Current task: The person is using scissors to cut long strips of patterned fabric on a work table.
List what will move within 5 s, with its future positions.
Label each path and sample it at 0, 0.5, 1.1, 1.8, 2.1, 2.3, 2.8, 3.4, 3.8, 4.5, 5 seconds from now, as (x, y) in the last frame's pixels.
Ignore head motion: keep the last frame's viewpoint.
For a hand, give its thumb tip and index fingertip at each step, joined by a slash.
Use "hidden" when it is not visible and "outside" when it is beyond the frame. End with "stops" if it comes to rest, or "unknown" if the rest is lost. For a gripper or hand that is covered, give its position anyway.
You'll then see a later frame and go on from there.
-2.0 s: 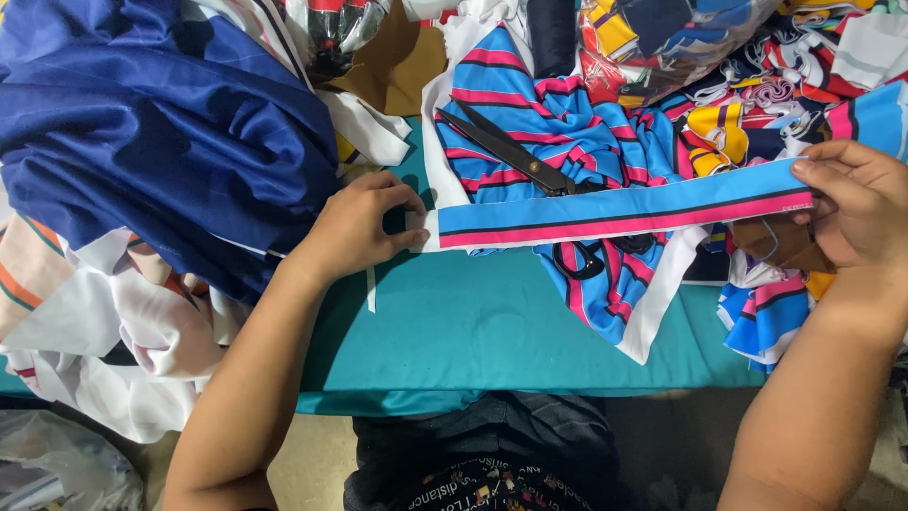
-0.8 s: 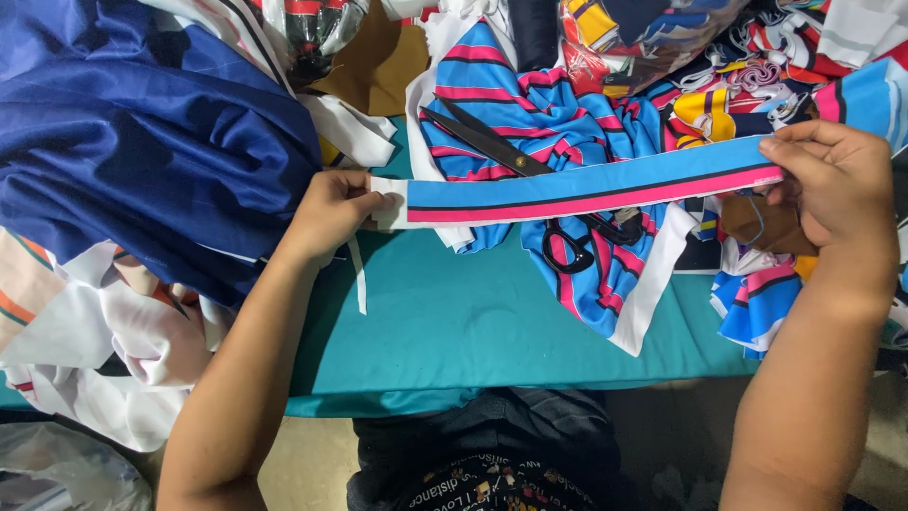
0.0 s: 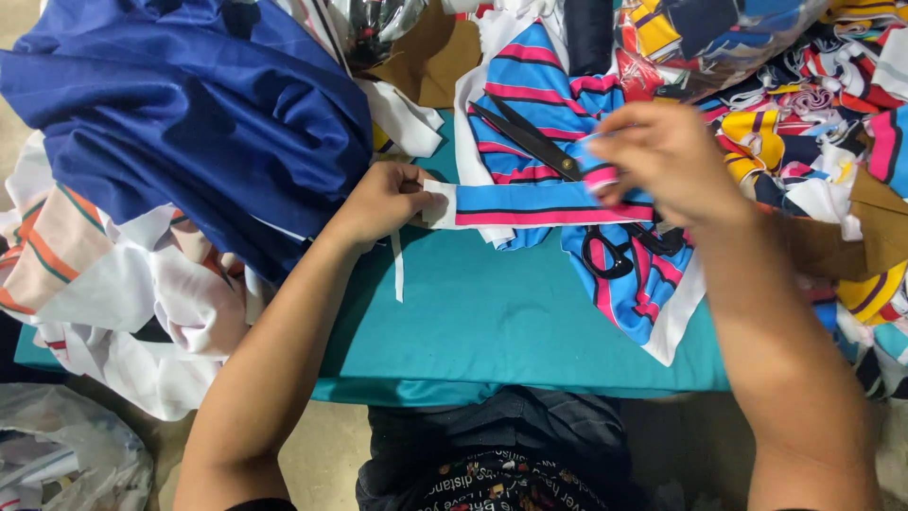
left hand: (442, 199)/(438, 200) (438, 201)/(446, 199) (440, 193)/(446, 194) (448, 203)/(444, 189) (444, 196)/(446, 188) (440, 195)/(443, 187) (447, 198)/(445, 188) (443, 191)/(445, 186) (444, 196)/(443, 180) stops
right hand: (591, 146)/(594, 140) (456, 198)/(453, 191) (454, 194)/(452, 186) (458, 186)/(458, 182) (454, 189)/(454, 186) (457, 186)/(458, 184) (455, 189)/(457, 186) (452, 192)/(454, 190) (452, 194)/(447, 180) (455, 199)/(445, 183) (462, 192)/(455, 187)

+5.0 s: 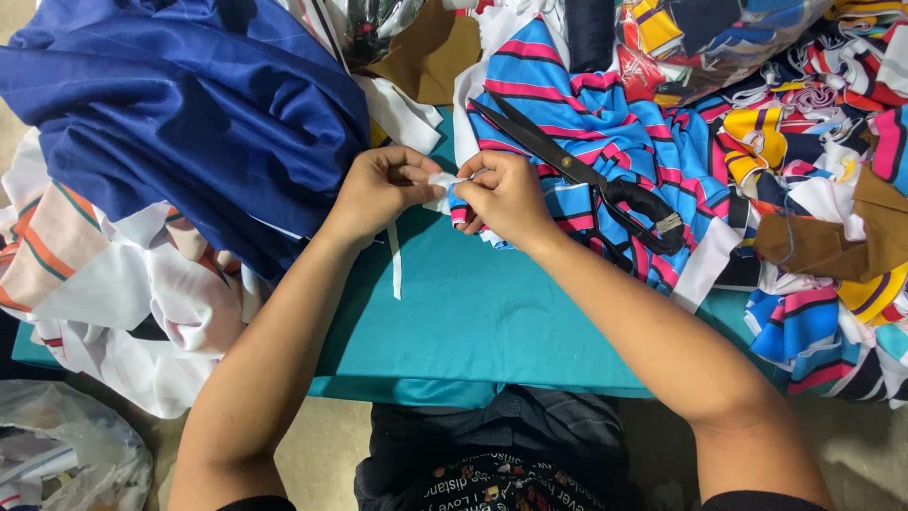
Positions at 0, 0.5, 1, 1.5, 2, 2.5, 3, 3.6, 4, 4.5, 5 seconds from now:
blue and pink striped fabric strip: (560, 206) (562, 204) (560, 204) (487, 194) (528, 187) (515, 196) (512, 192) (500, 186) (495, 186) (486, 179) (485, 179)
left hand: (447, 193)/(442, 174) (445, 188)/(446, 180) (451, 190)/(452, 181) (447, 181)/(454, 173) (482, 146)/(496, 137) (461, 173)/(492, 167) (472, 185)/(483, 174) (451, 160)/(469, 151) (447, 166)/(459, 156) (431, 157)/(446, 147) (428, 157)/(444, 145)
right hand: (462, 190)/(455, 185) (456, 184)/(460, 165) (461, 184)/(456, 168) (464, 201)/(459, 176) (560, 211)/(576, 214) (548, 205)/(547, 191) (550, 203)/(549, 193) (539, 211)/(541, 205) (539, 211)/(541, 206) (539, 211)/(540, 204) (534, 214)/(526, 178)

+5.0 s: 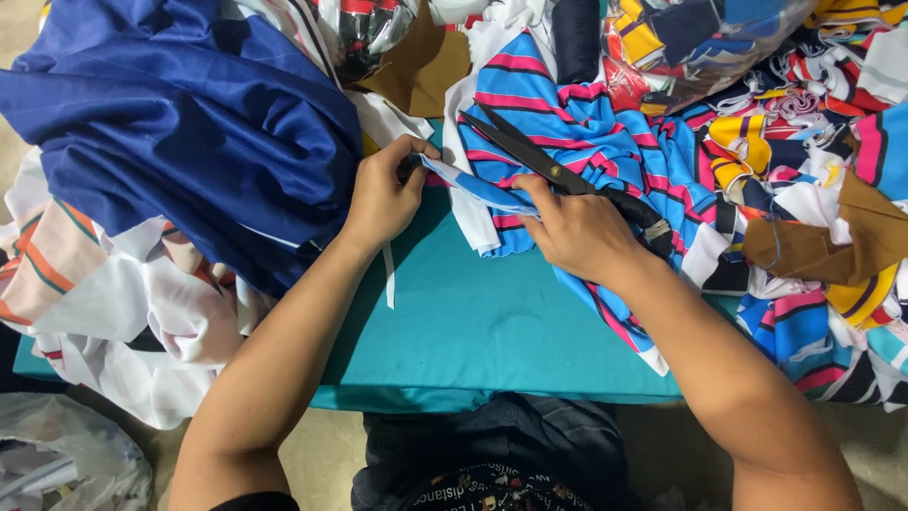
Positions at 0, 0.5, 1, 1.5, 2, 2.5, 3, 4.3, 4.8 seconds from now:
blue and pink striped fabric strip: (478, 187) (474, 196) (474, 190) (476, 185) (475, 182) (471, 182) (472, 177) (474, 174) (489, 157)
left hand: (422, 166)/(437, 154) (408, 157)/(423, 145) (406, 156)/(421, 142) (408, 156)/(421, 144) (396, 146)/(409, 135) (393, 143)/(406, 128) (389, 138)/(398, 121) (391, 138)/(402, 124) (399, 142)/(405, 126)
right hand: (526, 221)/(518, 186) (532, 222)/(535, 200) (537, 225)/(532, 206) (538, 223)/(531, 217) (537, 224)/(547, 227) (533, 224)/(549, 230) (535, 219)/(547, 228) (545, 210)/(555, 201) (576, 167)/(583, 153)

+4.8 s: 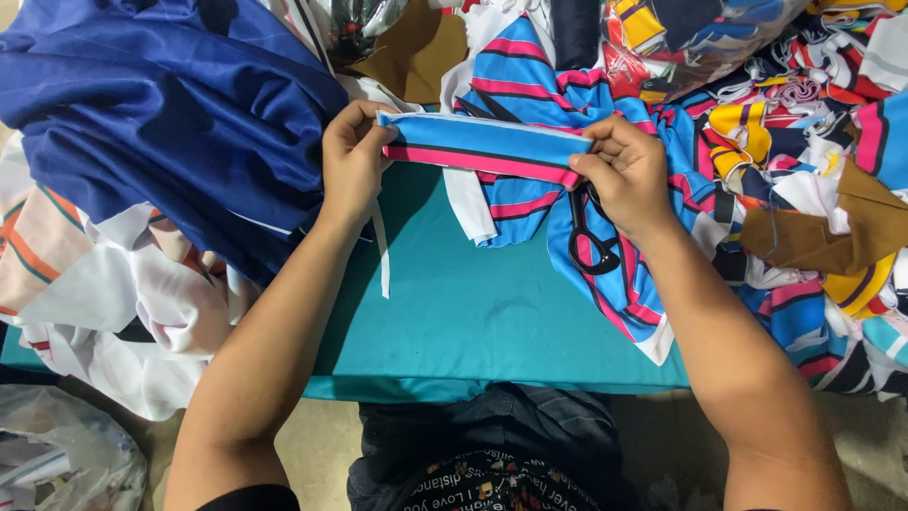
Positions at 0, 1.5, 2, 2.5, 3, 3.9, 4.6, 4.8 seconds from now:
blue and pink striped fabric strip: (484, 146) (470, 163) (470, 152) (466, 160) (506, 155) (506, 156) (501, 165) (509, 167)
left hand: (392, 130)/(398, 114) (391, 130)/(399, 115) (389, 129)/(398, 114) (391, 128)/(400, 114) (423, 152)/(431, 139) (423, 150)/(429, 140) (422, 149)/(427, 140) (433, 157)/(439, 149)
right hand: (572, 156)/(579, 142) (555, 184)/(555, 172) (557, 158)/(546, 144) (545, 174)/(534, 164) (596, 138)/(592, 127) (596, 140)/(591, 130) (590, 158)/(589, 160) (594, 152)/(595, 135)

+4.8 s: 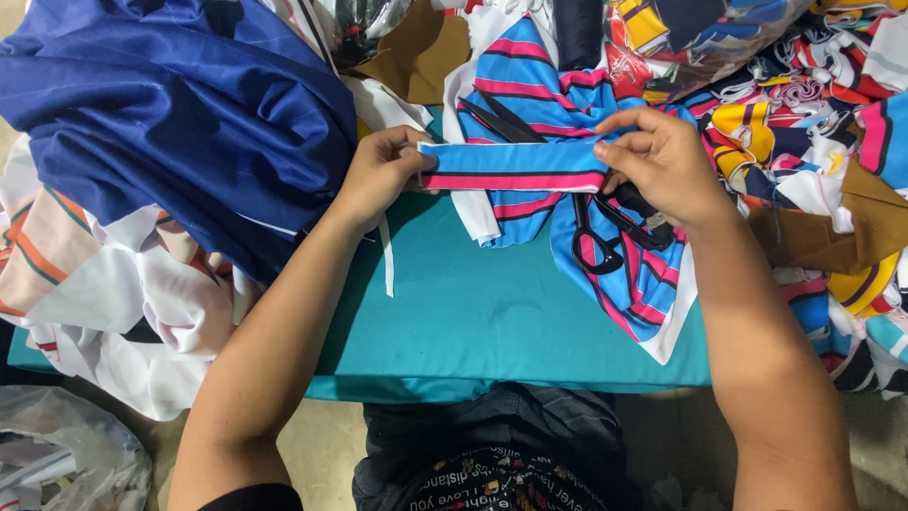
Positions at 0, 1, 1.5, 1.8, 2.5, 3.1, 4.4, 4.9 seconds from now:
blue and pink striped fabric strip: (512, 166) (467, 185) (488, 180) (503, 217) (508, 196) (501, 196) (498, 185) (506, 204)
left hand: (437, 155)/(442, 148) (451, 159)/(454, 157) (466, 182)/(472, 170) (482, 189)/(495, 179) (489, 193)/(486, 182) (489, 192)/(499, 168) (487, 193)/(486, 166) (487, 209)/(491, 193)
right hand: (598, 151)/(598, 134) (448, 140)/(450, 131) (492, 193)/(467, 130) (513, 210)/(508, 200) (528, 191)/(512, 183) (512, 202)/(510, 190) (514, 191)/(512, 183) (523, 204)/(521, 191)

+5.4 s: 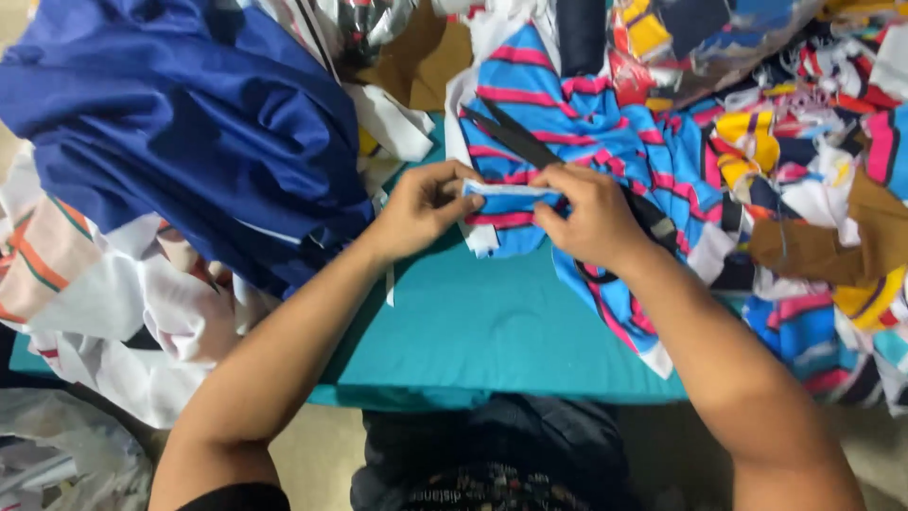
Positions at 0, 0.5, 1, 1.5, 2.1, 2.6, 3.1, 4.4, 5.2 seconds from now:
blue and pink striped fabric strip: (505, 203) (532, 202) (529, 206) (527, 222) (523, 213) (514, 204) (520, 204) (522, 209) (509, 199)
left hand: (481, 198)/(492, 189) (496, 219)/(508, 210) (538, 255)/(537, 255) (529, 215)/(517, 170) (517, 206)/(515, 212) (518, 193)/(523, 186) (517, 204)/(520, 196) (499, 184)/(520, 180) (504, 211)/(510, 197)
right hand: (539, 200)/(532, 191) (561, 187)/(538, 178) (533, 207)/(523, 174) (532, 204)/(530, 169) (529, 191)/(540, 155) (515, 215)/(507, 188) (521, 213)/(515, 196) (542, 193)/(519, 190) (520, 210)/(516, 182)

